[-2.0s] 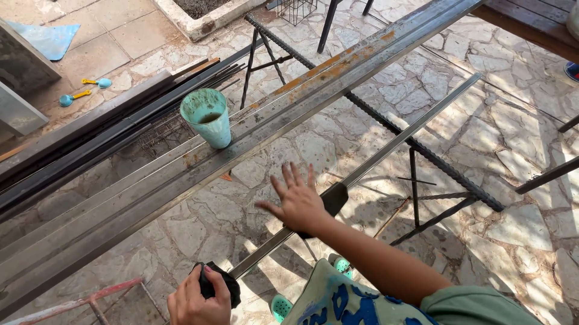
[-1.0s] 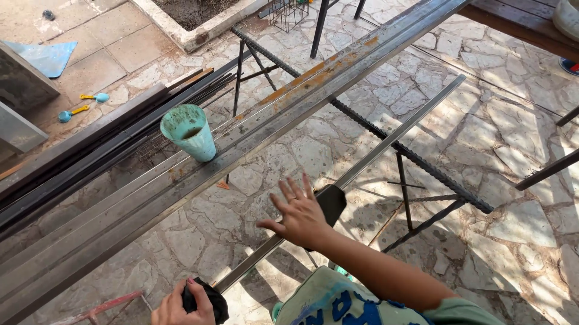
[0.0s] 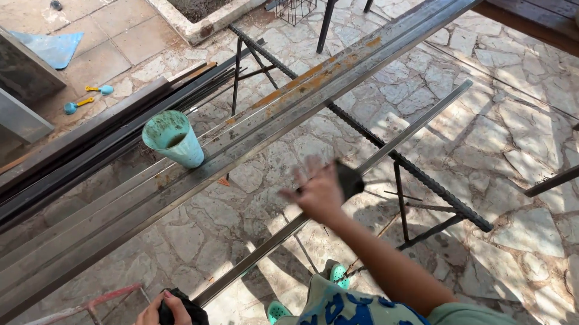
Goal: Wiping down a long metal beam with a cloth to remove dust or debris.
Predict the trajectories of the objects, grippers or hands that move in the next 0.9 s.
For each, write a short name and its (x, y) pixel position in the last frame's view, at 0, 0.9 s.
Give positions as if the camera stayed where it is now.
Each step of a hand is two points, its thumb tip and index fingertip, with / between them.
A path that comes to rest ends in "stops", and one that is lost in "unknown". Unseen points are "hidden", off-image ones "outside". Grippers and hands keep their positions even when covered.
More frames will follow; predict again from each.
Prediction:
right hand: (279, 190)/(287, 164) (280, 174)/(299, 150)

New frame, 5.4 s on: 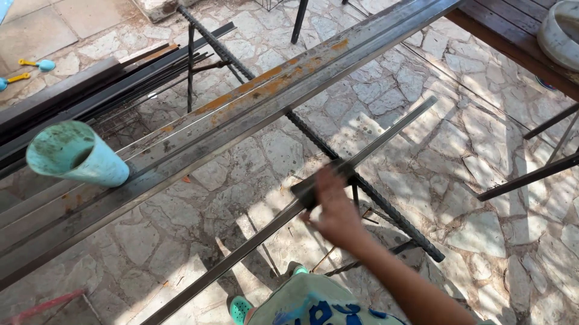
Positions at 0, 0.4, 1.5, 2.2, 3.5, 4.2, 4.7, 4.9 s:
dark folded cloth pad: (321, 183) (245, 250) (246, 242) (178, 309) (249, 246) (206, 288) (217, 279) (237, 253)
right hand: (298, 217)/(321, 166) outside/(237, 246) (222, 296)/(241, 238) outside/(169, 306) (220, 306)/(243, 250) (154, 302)/(181, 250) (153, 295)/(172, 240) (193, 261)/(210, 218)

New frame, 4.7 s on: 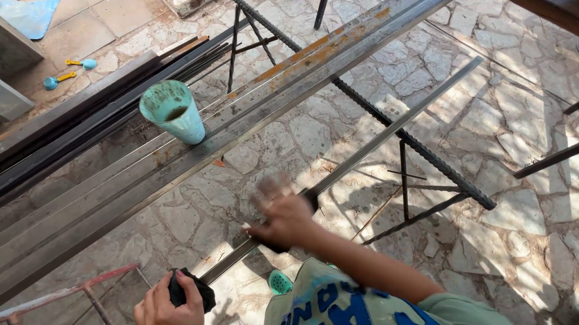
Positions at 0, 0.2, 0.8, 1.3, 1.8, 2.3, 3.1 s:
dark folded cloth pad: (289, 219) (306, 197) (354, 165) (299, 202) (255, 236) (247, 249) (354, 152)
crumpled black rag: (193, 291) (192, 291) (193, 290) (193, 290) (192, 288) (184, 288) (183, 283)
right hand: (242, 227)/(246, 189) (273, 199)/(277, 170) (303, 163)/(320, 138) (252, 209)/(259, 180) (214, 263)/(220, 219) (204, 266)/(218, 229) (328, 136)/(348, 128)

